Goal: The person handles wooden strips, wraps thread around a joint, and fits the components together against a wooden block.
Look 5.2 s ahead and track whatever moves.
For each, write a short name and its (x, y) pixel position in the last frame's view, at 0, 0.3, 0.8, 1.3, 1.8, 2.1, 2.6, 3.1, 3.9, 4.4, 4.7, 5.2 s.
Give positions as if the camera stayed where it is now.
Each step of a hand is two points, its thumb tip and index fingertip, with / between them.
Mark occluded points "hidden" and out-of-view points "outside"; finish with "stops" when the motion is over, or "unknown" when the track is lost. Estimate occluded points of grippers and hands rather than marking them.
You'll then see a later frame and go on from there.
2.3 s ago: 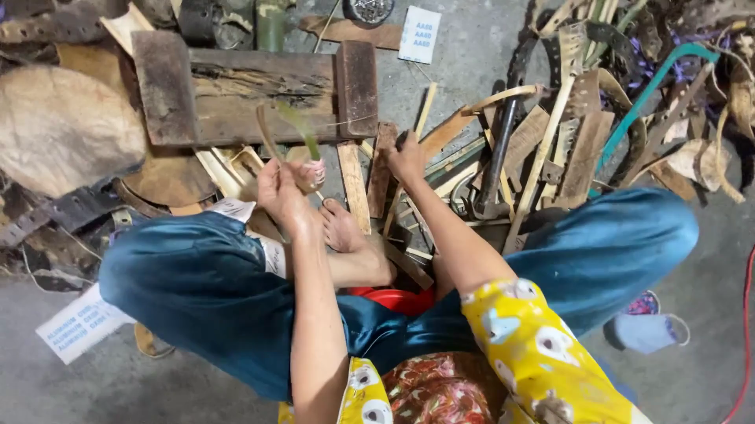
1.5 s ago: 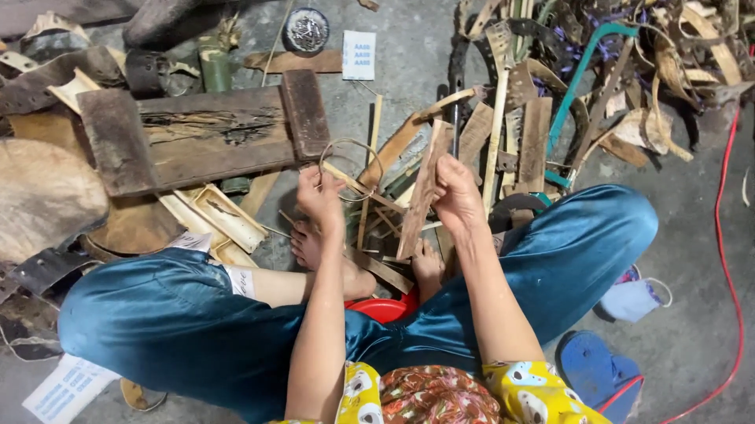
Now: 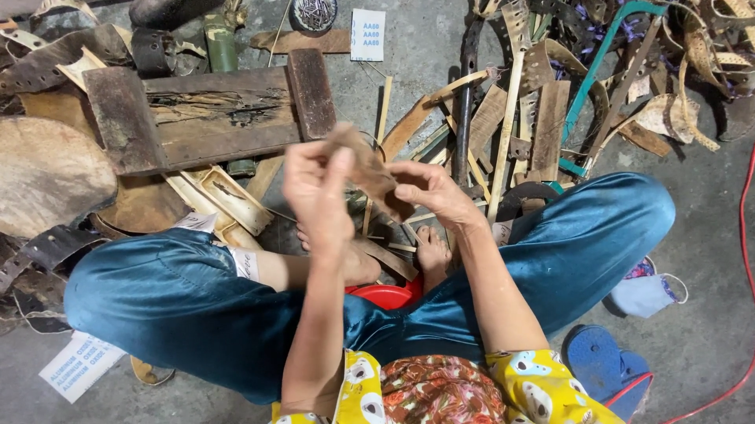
dark reddish wooden slat: (369, 172) (317, 166) (319, 178) (439, 105) (401, 130) (446, 120) (490, 123) (486, 125) (466, 123) (458, 134) (458, 130) (458, 121)
orange-brown wooden slat: (405, 127) (405, 127) (405, 127) (405, 127) (405, 127) (406, 139) (420, 135) (418, 136) (391, 126) (446, 116) (466, 151) (439, 174)
pale bamboo ring with pink tie: (460, 85) (460, 85) (460, 85) (460, 85) (460, 85) (460, 85) (460, 85) (460, 85) (401, 89) (469, 12) (529, 88) (506, 178)
left hand: (344, 152)/(330, 147) (257, 149)/(243, 157) (282, 144)/(262, 126) (339, 173)/(336, 167) (384, 169)/(375, 158) (378, 165)/(375, 163) (379, 171)/(361, 134) (394, 180)/(390, 165) (367, 160)/(367, 150) (396, 171)/(400, 151) (411, 203)/(421, 188) (396, 171)/(399, 140)
right hand: (393, 192)/(381, 171) (391, 196)/(382, 190) (352, 226)/(341, 221) (440, 143)/(440, 131) (407, 158)/(405, 148) (441, 146)/(441, 137) (478, 143)/(482, 135) (475, 145)/(478, 137) (457, 152)/(461, 142) (454, 135)/(470, 126) (491, 145)/(441, 110) (426, 176)/(422, 163)

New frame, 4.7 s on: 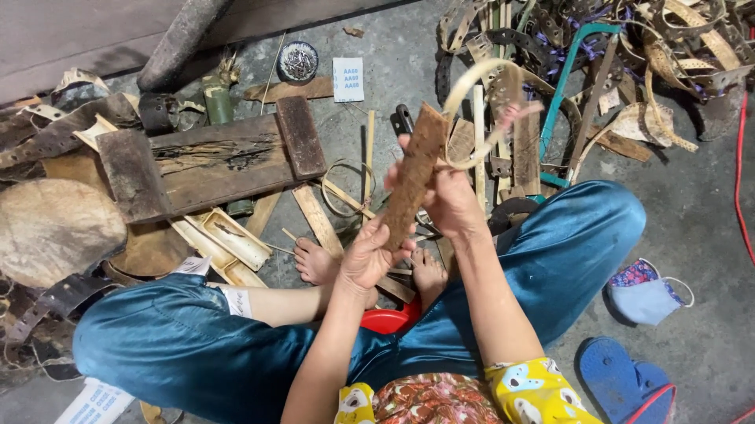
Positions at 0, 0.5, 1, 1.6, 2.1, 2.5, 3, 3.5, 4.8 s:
orange-brown wooden slat: (414, 177) (391, 199) (306, 196) (354, 221) (312, 247) (345, 216) (372, 186) stops
pale bamboo ring with pink tie: (481, 113) (461, 196) (371, 219) (405, 211) (442, 204) (444, 176) (443, 168) (374, 184) (332, 220)
left hand: (389, 228)/(397, 213) (359, 200)/(366, 170) (337, 197)/(305, 153) (378, 212)/(352, 171) (273, 191)/(283, 191) (342, 174)/(338, 187) (404, 180)/(407, 195) (387, 182)/(395, 180) (373, 193)/(374, 183)
right hand: (446, 168)/(404, 140) (393, 202)/(389, 190) (357, 250)/(347, 206) (378, 219)/(371, 205) (479, 142)/(476, 175) (404, 184)/(412, 201) (411, 171)/(410, 197) (392, 165)/(384, 215) (377, 185)/(380, 192)

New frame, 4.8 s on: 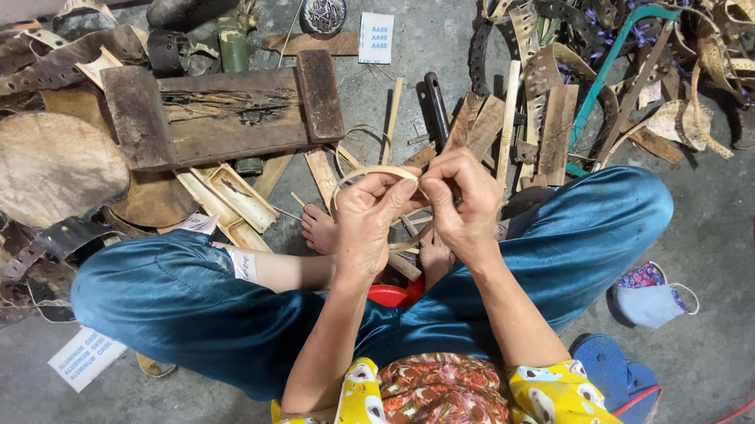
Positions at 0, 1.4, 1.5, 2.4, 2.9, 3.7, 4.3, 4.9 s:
orange-brown wooden slat: (415, 163) (415, 163) (415, 163) (415, 163) (415, 163) (359, 171) (327, 149) (513, 138)
small greenish bamboo ring: (365, 153) (365, 153) (365, 153) (365, 153) (365, 153) (365, 153) (345, 173) (353, 149)
pale bamboo ring with pink tie: (383, 208) (425, 137) (425, 139) (438, 142) (532, 156) (445, 170) (389, 169) (379, 165)
left hand: (413, 178)/(414, 167) (351, 167)/(358, 156) (346, 152)/(351, 142) (323, 25)/(320, 22) (395, 182)/(381, 162) (363, 194)/(364, 186) (321, 188)/(322, 186) (350, 183)/(346, 172)
right hand: (425, 171)/(424, 179) (463, 132)/(457, 142) (459, 137)/(453, 146) (475, 143)/(465, 149) (499, 142)/(493, 145) (455, 195)/(451, 192) (408, 187)/(425, 174) (479, 144)/(502, 156)

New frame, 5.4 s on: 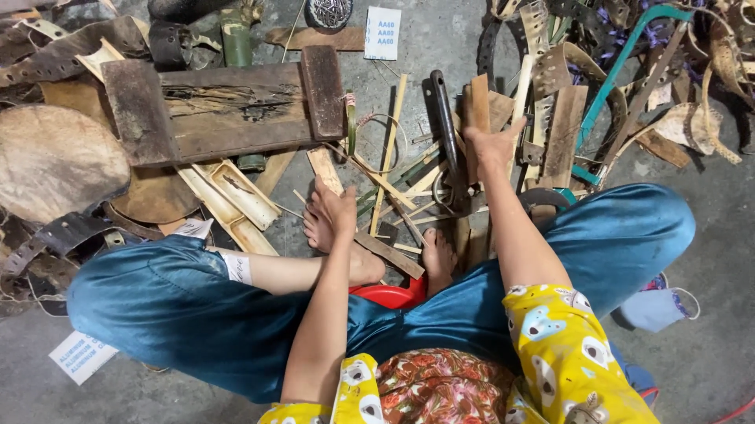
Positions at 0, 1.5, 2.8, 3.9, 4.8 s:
dark reddish wooden slat: (468, 135) (424, 167) (503, 132) stops
orange-brown wooden slat: (479, 115) (429, 141) (507, 146) stops
pale wooden slat: (326, 173) (377, 153) hidden hidden hidden
grey-brown wooden slat: (499, 112) (407, 161) (533, 153) stops
small greenish bamboo ring: (350, 124) (350, 124) (350, 124) (350, 124) (393, 166)
pale bamboo ring with pink tie: (377, 143) (377, 143) (377, 143) (377, 143) (407, 154)
long yellow bamboo strip: (388, 153) (388, 153) (388, 153) (417, 153) (432, 153)
left hand: (353, 190)/(315, 176) (394, 165)/(392, 160) (384, 186)/(366, 179) (364, 175)/(347, 162) (386, 167)/(383, 177)
right hand: (464, 131)/(520, 119) (398, 156)/(419, 126) (457, 149)/(479, 141) (396, 146)/(420, 154) (406, 170)/(404, 171)

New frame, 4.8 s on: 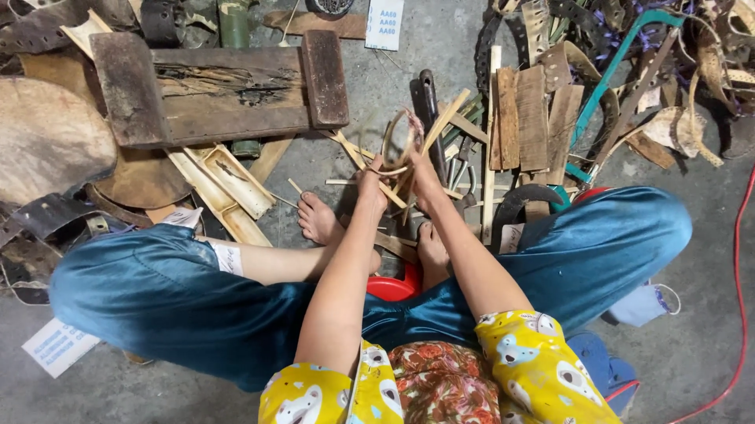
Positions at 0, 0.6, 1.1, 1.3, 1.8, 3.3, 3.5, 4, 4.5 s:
small greenish bamboo ring: (395, 144) (370, 139) hidden hidden hidden hidden hidden hidden hidden
pale bamboo ring with pink tie: (407, 135) (388, 140) (463, 113) (491, 115) (549, 104) (457, 106) (453, 104) (401, 112) (460, 124)
long yellow bamboo strip: (429, 139) (415, 143) (508, 127) (531, 128) (587, 140) (500, 118) (464, 132) (424, 144) (501, 133)
thin pale bamboo strip: (368, 167) (376, 179) (359, 186) (348, 195) (360, 298) (368, 140) stops
thin pale bamboo strip: hidden (408, 128) (351, 166) (339, 174) (335, 189) (365, 137) (363, 137) (363, 137) (494, 116)
green bamboo strip: hidden hidden (401, 166) (401, 154) (446, 240) (451, 135) (469, 99) (395, 129) (507, 110)
left hand: (383, 152)/(379, 163) (380, 148)/(385, 149) (362, 178)/(368, 180) (348, 195)/(352, 199) (393, 312)/(401, 293) (393, 155)/(392, 141) (404, 159)/(408, 142) (427, 182)/(417, 151) (343, 188)/(338, 183)
right hand: (404, 154)/(401, 156) (387, 152)/(386, 159) (528, 94)/(497, 108) (544, 92)/(523, 106) (615, 93)/(594, 101) (494, 96)/(461, 86) (469, 107)/(455, 92) (365, 159)/(376, 139) (489, 98)/(480, 116)

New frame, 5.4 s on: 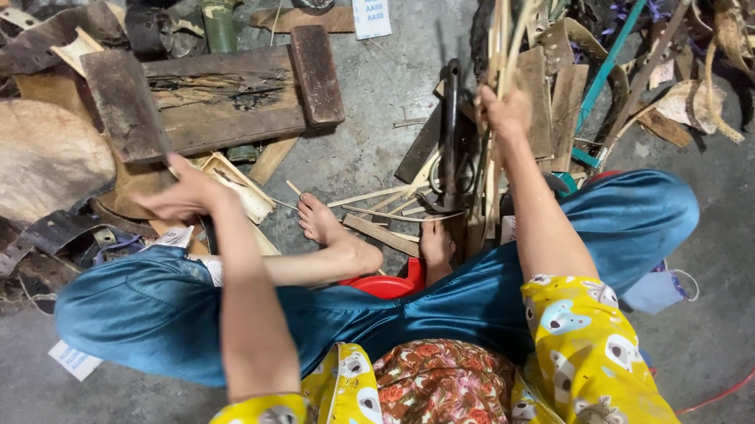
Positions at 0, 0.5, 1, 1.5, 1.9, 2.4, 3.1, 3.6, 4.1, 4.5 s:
low wooden stool: (215, 95) (214, 101) (222, 79) (388, 52) (380, 85) (329, 104) (352, 103) (357, 110) stops
pale bamboo ring with pink tie: (495, 100) (507, 108) (516, 105) stops
long yellow bamboo strip: (505, 100) (522, 112) (521, 90) (521, 90) (521, 90) (521, 90) (521, 90) (521, 90) (536, 104) (460, 173)
left hand: (177, 153)/(134, 193) (157, 129)/(106, 135) (290, 111)/(224, 102) (353, 156)/(335, 142) (324, 129)/(345, 127) (314, 132)/(298, 131) (339, 137)/(339, 139) (358, 172)/(362, 172) (344, 186)/(343, 182) (334, 174)/(340, 159)
right hand: (478, 87)/(483, 83) (524, 94)/(573, 83) (409, 67)/(389, 54) (451, 65)/(454, 31) (491, 82)/(470, 76) (439, 95)/(435, 110) (519, 101)/(510, 102) (489, 161)/(503, 149) (495, 139)/(494, 141) (431, 157)/(428, 152)

